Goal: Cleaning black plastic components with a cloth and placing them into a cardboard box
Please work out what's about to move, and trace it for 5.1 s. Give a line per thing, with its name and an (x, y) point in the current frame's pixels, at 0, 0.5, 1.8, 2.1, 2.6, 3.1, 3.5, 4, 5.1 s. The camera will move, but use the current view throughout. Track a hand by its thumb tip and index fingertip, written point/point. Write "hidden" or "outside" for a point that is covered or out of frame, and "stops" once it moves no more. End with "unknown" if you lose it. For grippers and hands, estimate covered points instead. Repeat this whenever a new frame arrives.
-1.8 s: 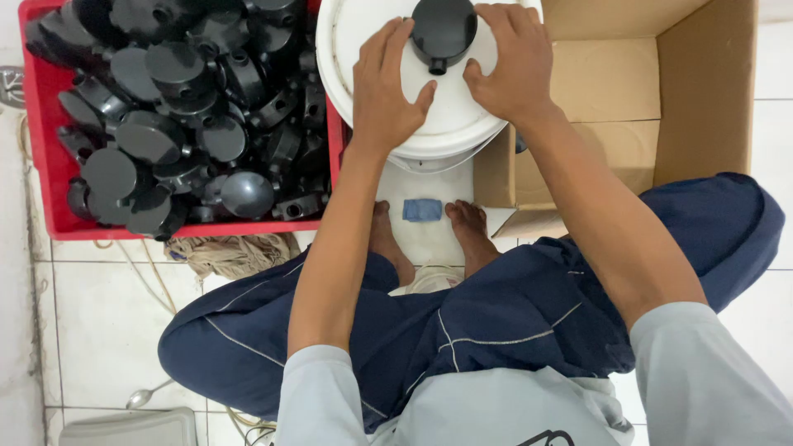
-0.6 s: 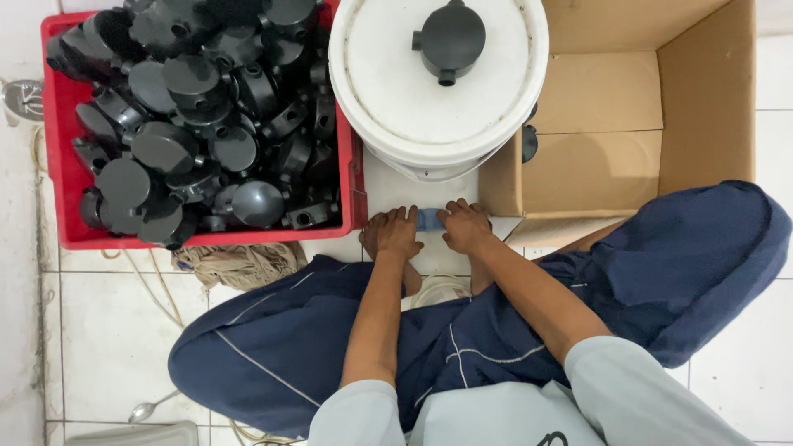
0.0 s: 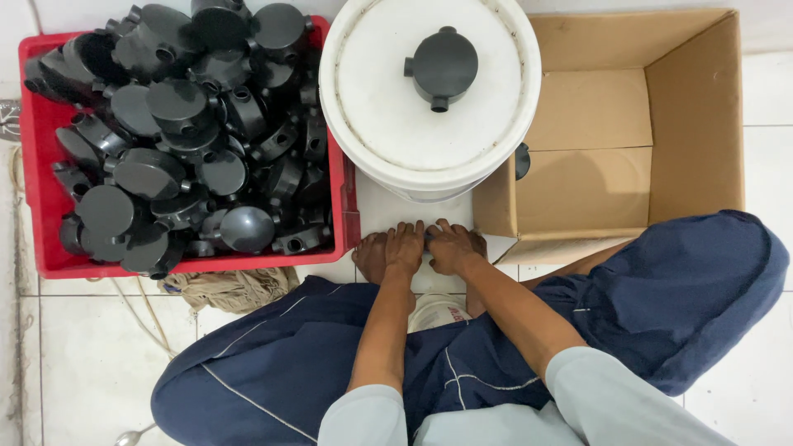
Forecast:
small blue cloth: (429, 232) (427, 248) (477, 100) (474, 85) (471, 79) (478, 86) (468, 94) stops
left hand: (415, 250)/(418, 226) (404, 255)/(404, 251) (468, 127)/(461, 104) (469, 120)/(459, 108) (464, 107)/(462, 101) (462, 109)/(461, 102) (447, 109)/(452, 108) (456, 106)/(453, 102) (458, 115)/(454, 109)
right hand: (432, 263)/(435, 254) (434, 254)/(435, 244) (478, 87)/(478, 58) (468, 82)/(471, 56) (463, 103)/(476, 86) (476, 101)/(474, 101) (469, 106)/(469, 108) (467, 113)/(473, 115) (474, 107)/(468, 111)

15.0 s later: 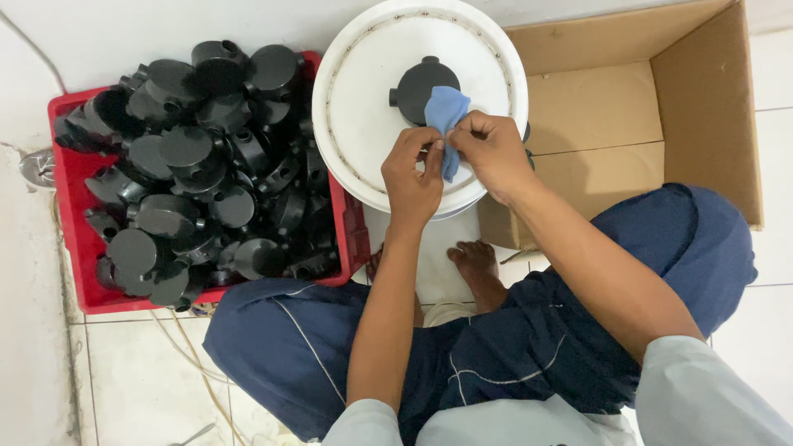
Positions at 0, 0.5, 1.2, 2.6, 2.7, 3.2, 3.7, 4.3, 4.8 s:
small blue cloth: (447, 124) (452, 116) (448, 117) (457, 110) (455, 105) (456, 113) (448, 113) (446, 118) (451, 126)

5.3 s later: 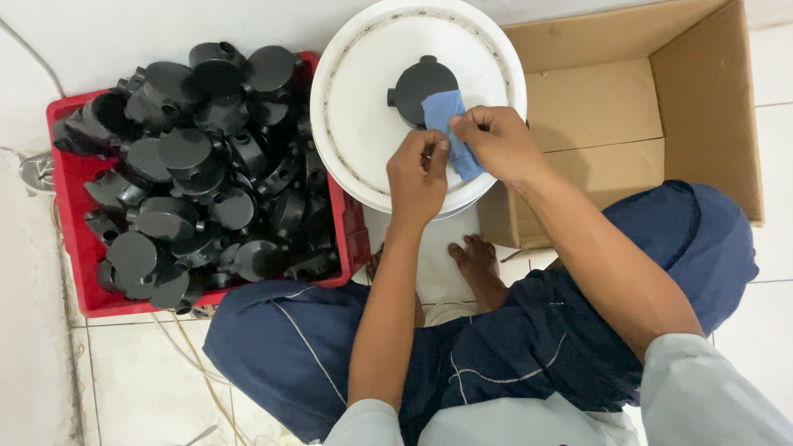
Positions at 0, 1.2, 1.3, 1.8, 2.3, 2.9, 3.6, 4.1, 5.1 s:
small blue cloth: (450, 130) (444, 131) (443, 131) (441, 134) (439, 127) (445, 116) (461, 122) (449, 119) (464, 116)
round black plastic junction box: (426, 93) (426, 93) (426, 93) (426, 93) (426, 93) (426, 93) (426, 93) (426, 93) (411, 73)
left hand: (443, 143)/(445, 145) (443, 148)/(448, 150) (442, 147)/(447, 149) (428, 139)/(434, 141) (435, 136)/(441, 139) (447, 136)/(450, 138) (448, 137)/(423, 111) (444, 135)/(426, 107) (422, 112)/(380, 77)
right hand: (458, 122)/(461, 140) (456, 129)/(454, 132) (457, 129)/(456, 133) (455, 125)/(452, 135) (451, 126)/(453, 134) (457, 116)/(459, 125) (451, 125)/(453, 110) (451, 134)/(452, 122) (457, 112)/(456, 107)

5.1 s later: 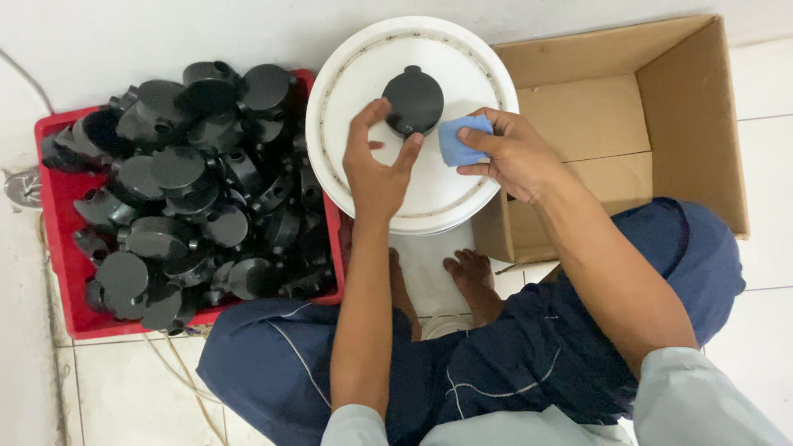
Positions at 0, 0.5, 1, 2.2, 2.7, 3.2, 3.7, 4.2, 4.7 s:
small blue cloth: (463, 140) (470, 119) (478, 115) (447, 129) (434, 116) (439, 121) (410, 140) (439, 137) (433, 112)
round black plastic junction box: (413, 102) (418, 104) (428, 107) (430, 132) stops
left hand: (422, 136)/(382, 101) (433, 152)/(388, 82) (438, 153)/(426, 121) (436, 175)/(409, 110) (435, 176)/(402, 113) (438, 178)/(401, 113) (428, 182)/(396, 112) (434, 179)/(393, 109) (436, 177)/(398, 110)
right hand: (457, 137)/(456, 131) (464, 126)/(468, 106) (474, 119)/(479, 103) (460, 137)/(439, 127) (448, 128)/(430, 118) (451, 132)/(436, 123) (421, 162)/(405, 154) (448, 156)/(432, 145) (452, 124)/(434, 112)

